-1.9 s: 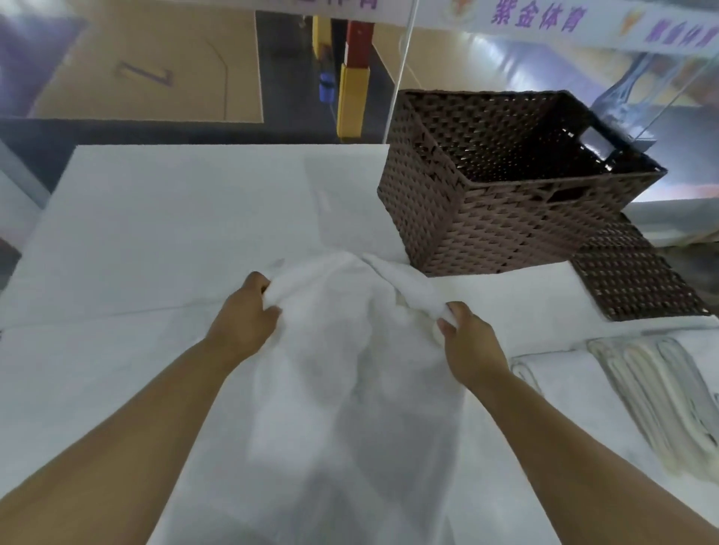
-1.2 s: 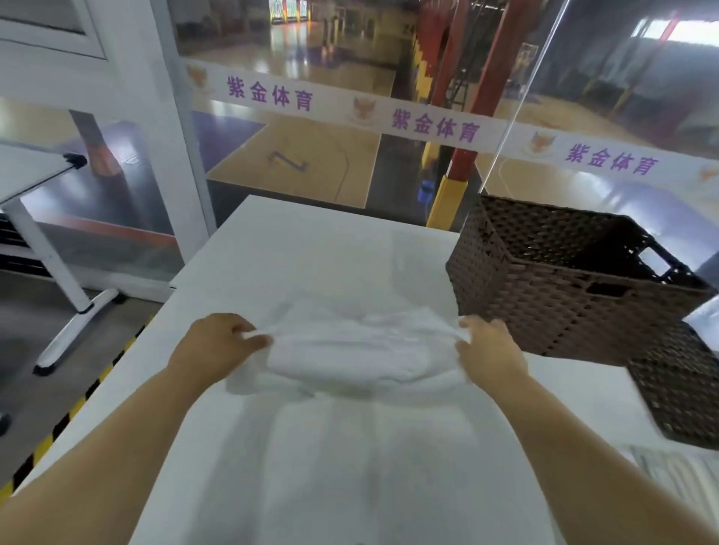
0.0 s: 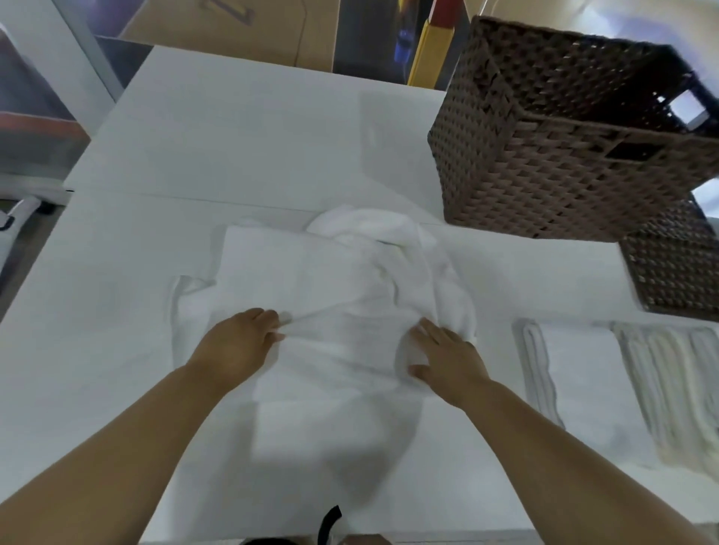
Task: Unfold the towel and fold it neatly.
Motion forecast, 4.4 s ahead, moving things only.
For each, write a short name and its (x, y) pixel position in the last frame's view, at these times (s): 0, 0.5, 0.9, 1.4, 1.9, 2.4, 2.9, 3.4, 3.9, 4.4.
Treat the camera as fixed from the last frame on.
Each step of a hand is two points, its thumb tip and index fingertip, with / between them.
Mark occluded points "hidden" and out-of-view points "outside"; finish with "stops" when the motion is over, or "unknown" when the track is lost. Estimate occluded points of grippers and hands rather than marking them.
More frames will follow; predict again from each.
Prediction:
white embossed towel: (331, 309) (316, 322) (317, 313) (337, 271) (355, 235) (385, 467) (352, 425) (323, 335) (310, 292) (307, 279)
left hand: (280, 326)/(279, 317) (248, 362)/(275, 335) (248, 313)/(244, 313) (148, 175)/(116, 154) outside outside (93, 299)/(116, 289) (150, 214)/(193, 198) (267, 257)/(261, 233) (271, 233)/(264, 203)
right hand: (408, 364)/(412, 324) (404, 363)/(397, 352) (447, 302)/(442, 292) (517, 119)/(497, 119) outside outside (502, 259)/(534, 268) (421, 202)/(412, 204) (363, 266)/(369, 238) (361, 246)/(369, 214)

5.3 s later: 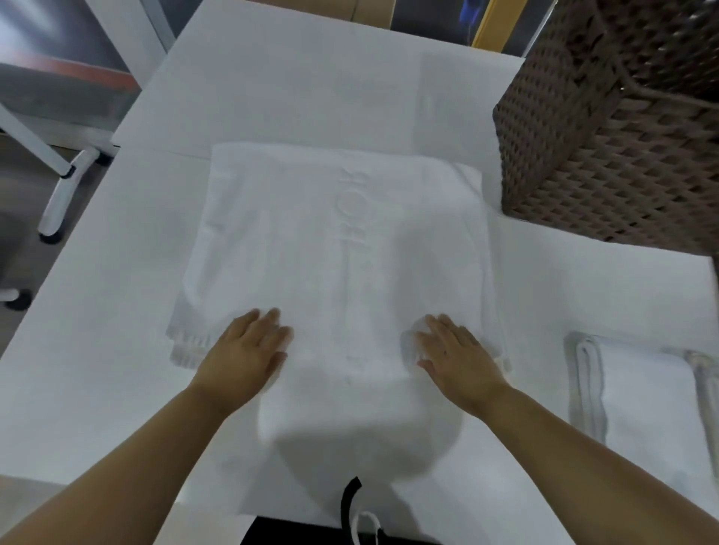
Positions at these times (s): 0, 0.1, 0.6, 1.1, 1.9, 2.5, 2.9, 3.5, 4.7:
white embossed towel: (343, 258) (341, 262) (342, 255) (348, 261) (345, 262) (356, 248) (401, 205) (385, 213) (342, 326)
left hand: (284, 346)/(281, 331) (267, 349)/(281, 332) (227, 358)/(250, 354) (279, 394)/(274, 370) (260, 344)/(275, 340) (234, 305)/(245, 302) (199, 168)/(214, 158) outside (184, 303)/(217, 290)
right hand: (426, 365)/(429, 345) (436, 363)/(428, 339) (441, 360)/(433, 346) (435, 399)/(439, 373) (459, 391)/(446, 370) (482, 296)/(473, 292) (577, 198)/(589, 216) (684, 14)/outside (481, 273)/(454, 269)

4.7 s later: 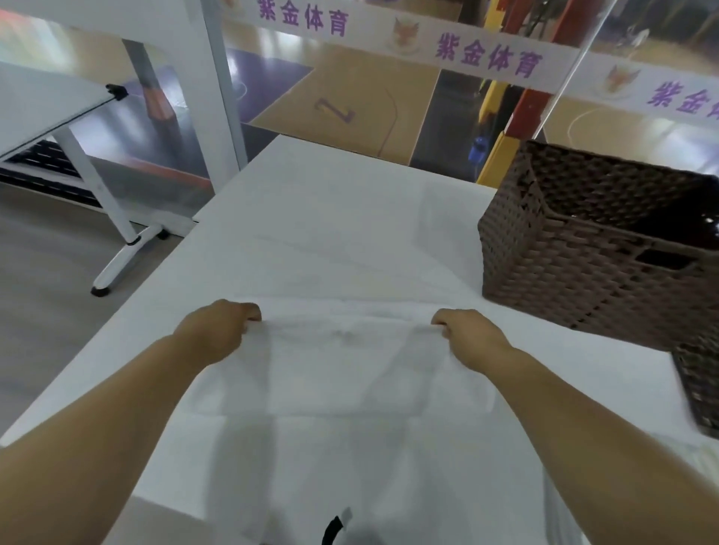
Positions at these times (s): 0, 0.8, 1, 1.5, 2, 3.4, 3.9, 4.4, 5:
white embossed towel: (343, 360) (349, 406) (351, 406) (352, 409) (351, 410) (363, 388) (383, 331) (393, 338) (383, 402)
left hand: (231, 325)/(254, 321) (279, 303)/(289, 294) (282, 288)/(284, 289) (297, 296)/(311, 279) (315, 296)/(316, 303) (333, 301)/(325, 292) (351, 304)/(355, 263) (369, 285)/(361, 259) (351, 402)/(357, 371)
right hand: (454, 330)/(434, 326) (411, 308)/(410, 308) (411, 294)/(414, 297) (412, 324)/(409, 303) (384, 326)/(381, 301) (410, 324)/(429, 311) (434, 307)/(436, 278) (460, 303)/(483, 280) (419, 412)/(425, 372)

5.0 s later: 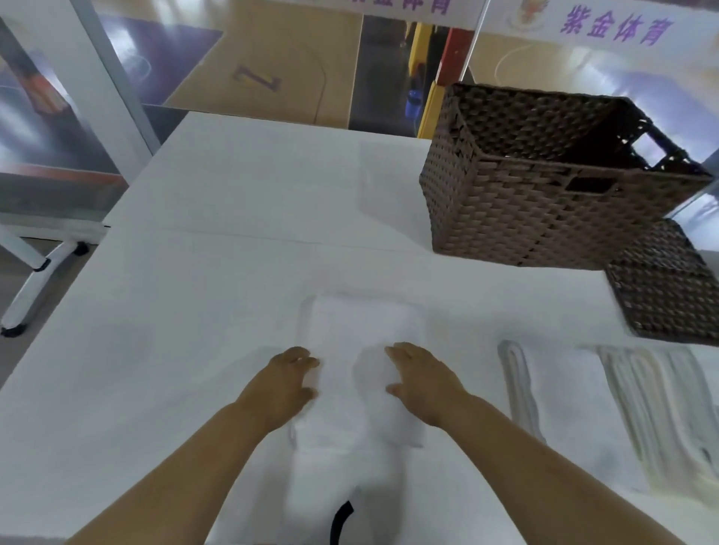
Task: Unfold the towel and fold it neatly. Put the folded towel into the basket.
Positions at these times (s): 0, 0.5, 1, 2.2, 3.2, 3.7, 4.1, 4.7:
white embossed towel: (359, 371) (407, 392) (459, 416) (458, 391) (458, 391) (458, 391) (458, 391) (416, 414)
brown woven basket: (550, 178) (550, 178) (550, 178) (499, 201) (344, 230) (268, 254) (247, 256) (289, 253)
left hand: (318, 385)/(319, 352) (367, 405)/(371, 380) (413, 419)/(413, 409) (533, 173)/(534, 151) (302, 261)/(297, 273) (148, 329)/(163, 328) (278, 340)/(273, 317) (445, 402)/(444, 371)
right hand: (387, 379)/(388, 339) (452, 415)/(433, 370) (486, 426)/(481, 392) (657, 185)/(649, 172) (470, 225)/(456, 224) (376, 253)/(365, 254) (425, 287)/(415, 283) (510, 407)/(513, 376)

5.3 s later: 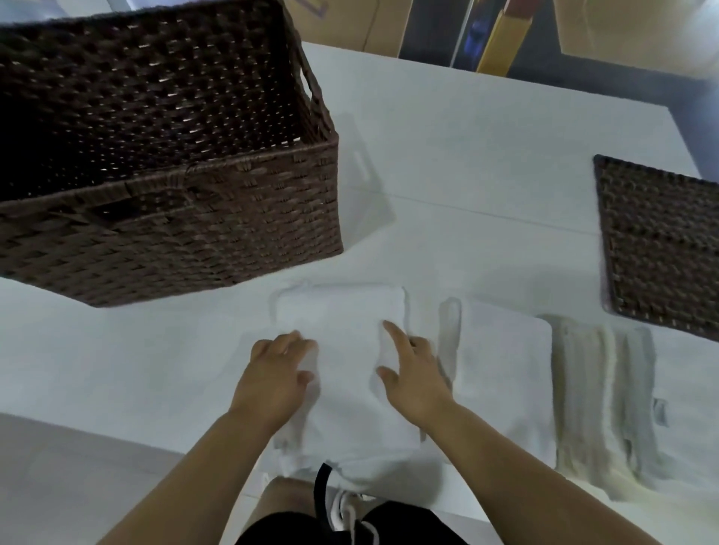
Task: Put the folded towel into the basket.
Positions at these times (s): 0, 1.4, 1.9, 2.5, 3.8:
white embossed towel: (346, 373) (273, 179) outside (135, 168) (116, 165)
brown woven basket: (169, 157) (34, 204) (165, 191) (133, 161) (406, 218)
left hand: (310, 363)/(311, 329) outside outside outside (281, 254)/(272, 252)
right hand: (380, 364)/(385, 317) (163, 111)/(74, 57) outside (22, 78)/outside (439, 281)/(432, 239)

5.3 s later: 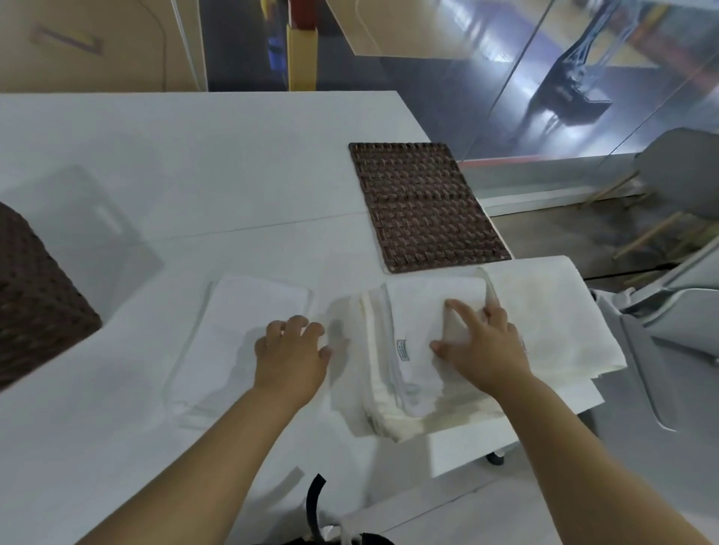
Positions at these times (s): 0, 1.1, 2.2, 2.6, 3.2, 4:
stack of white and cream towels: (433, 354) (369, 360) (373, 368) (336, 309) hidden outside
left hand: (328, 342)/(322, 323) (344, 363)/(318, 318) (349, 354)/(325, 324) (297, 274)/(246, 232) unknown
right hand: (432, 340)/(448, 300) (382, 362)/(415, 314) (391, 352)/(388, 344) (385, 296)/(386, 268) outside outside

